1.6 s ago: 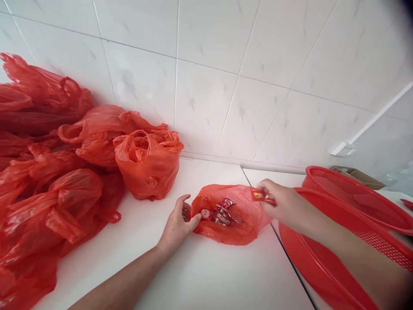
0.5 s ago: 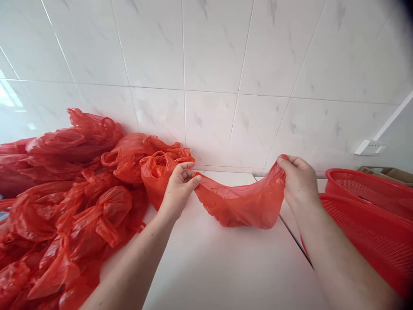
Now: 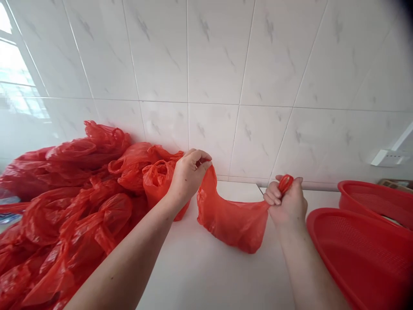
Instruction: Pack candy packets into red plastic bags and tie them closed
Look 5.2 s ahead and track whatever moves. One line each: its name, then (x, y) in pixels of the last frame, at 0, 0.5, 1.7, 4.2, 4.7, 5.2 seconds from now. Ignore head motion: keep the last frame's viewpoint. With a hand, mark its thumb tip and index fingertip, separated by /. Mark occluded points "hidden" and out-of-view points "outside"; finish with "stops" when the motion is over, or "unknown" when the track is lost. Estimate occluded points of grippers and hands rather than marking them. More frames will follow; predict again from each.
red plastic bag: (232, 220) (242, 229) (241, 229) (39, 179) (67, 198) (67, 198)
left hand: (207, 164)/(210, 164) (242, 184)/(238, 180) (220, 195)/(218, 204) (68, 175)/(62, 167) (100, 202)/(99, 190) (151, 299)/(175, 291)
right hand: (298, 174)/(278, 180) (236, 189)/(239, 204) (235, 208)/(226, 198) unknown

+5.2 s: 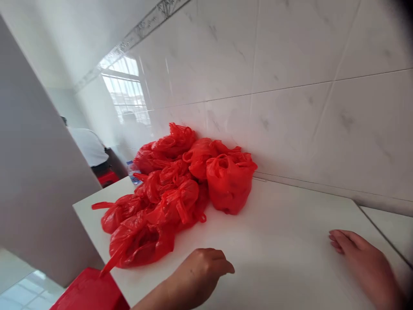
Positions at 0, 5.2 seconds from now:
left hand: (215, 271)/(236, 277) (313, 298)/(296, 254)

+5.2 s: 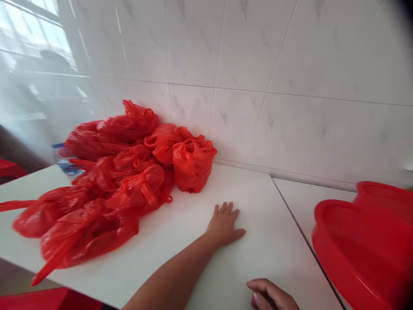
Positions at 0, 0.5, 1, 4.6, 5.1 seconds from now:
left hand: (247, 232)/(240, 210) (247, 209)/(237, 193) (243, 205)/(237, 192) (227, 215)/(230, 220) (202, 197)/(208, 198)

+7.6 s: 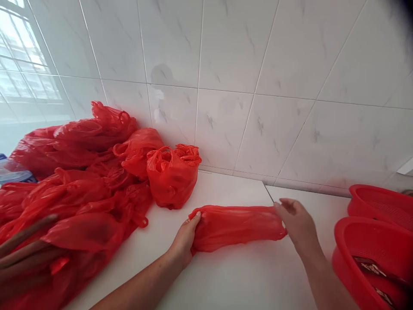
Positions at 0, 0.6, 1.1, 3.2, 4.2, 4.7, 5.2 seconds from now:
red plastic bag: (236, 226) (230, 229) (231, 239) (240, 239) (243, 239) stops
bunch of red candy packets: (370, 267) (370, 267) (370, 267) (390, 269) (233, 235) stops
dark red candy packet: hidden (410, 289) (410, 289) (410, 289) (410, 289) (350, 268) (294, 248)
right hand: (276, 205)/(277, 206) (244, 238)/(247, 225) (256, 252)/(241, 227) (396, 267)/(376, 251) (368, 227)/(370, 233) (345, 260)/(350, 268) unknown

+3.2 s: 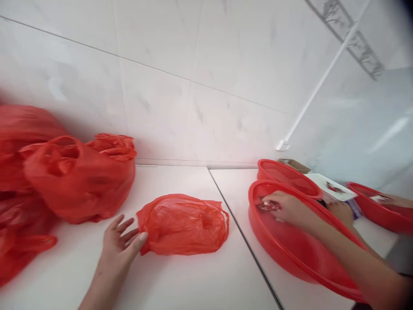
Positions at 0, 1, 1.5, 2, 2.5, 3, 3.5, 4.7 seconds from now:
red plastic bag: (184, 226) (187, 224) (187, 224) (189, 225) (184, 229) (192, 225) (185, 203) (185, 222)
bunch of red candy packets: (269, 206) (179, 224) (179, 224) (179, 224) (179, 224) (179, 224) hidden hidden
dark red candy packet: (277, 212) (277, 212) (255, 213) (226, 215) (186, 217) (183, 217) hidden hidden
left hand: (143, 230)/(122, 215) (149, 231)/(144, 218) (152, 228)/(145, 217) (151, 232)/(145, 219) (149, 235)/(144, 220) (151, 227)/(145, 212) (133, 189)/(126, 171) (118, 250)/(131, 254)
right hand: (270, 204)/(263, 199) (260, 186)/(261, 189) (251, 210)/(253, 214) unknown

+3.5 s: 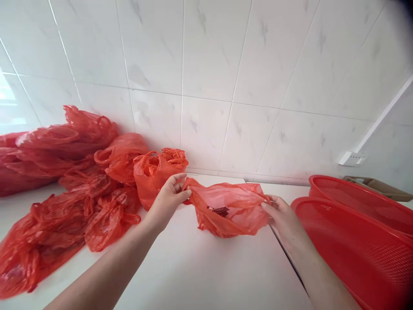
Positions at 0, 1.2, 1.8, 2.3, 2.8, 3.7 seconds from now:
red plastic bag: (227, 208) (226, 227) (227, 224) (223, 224) (226, 224) (216, 204)
left hand: (192, 188)/(186, 175) (180, 234)/(188, 240) (182, 233)/(188, 241) (177, 235)/(188, 238) (175, 234)/(194, 224) (187, 199)/(195, 198)
right hand: (262, 200)/(263, 197) (223, 236)/(217, 224) (209, 228)/(206, 214) unknown

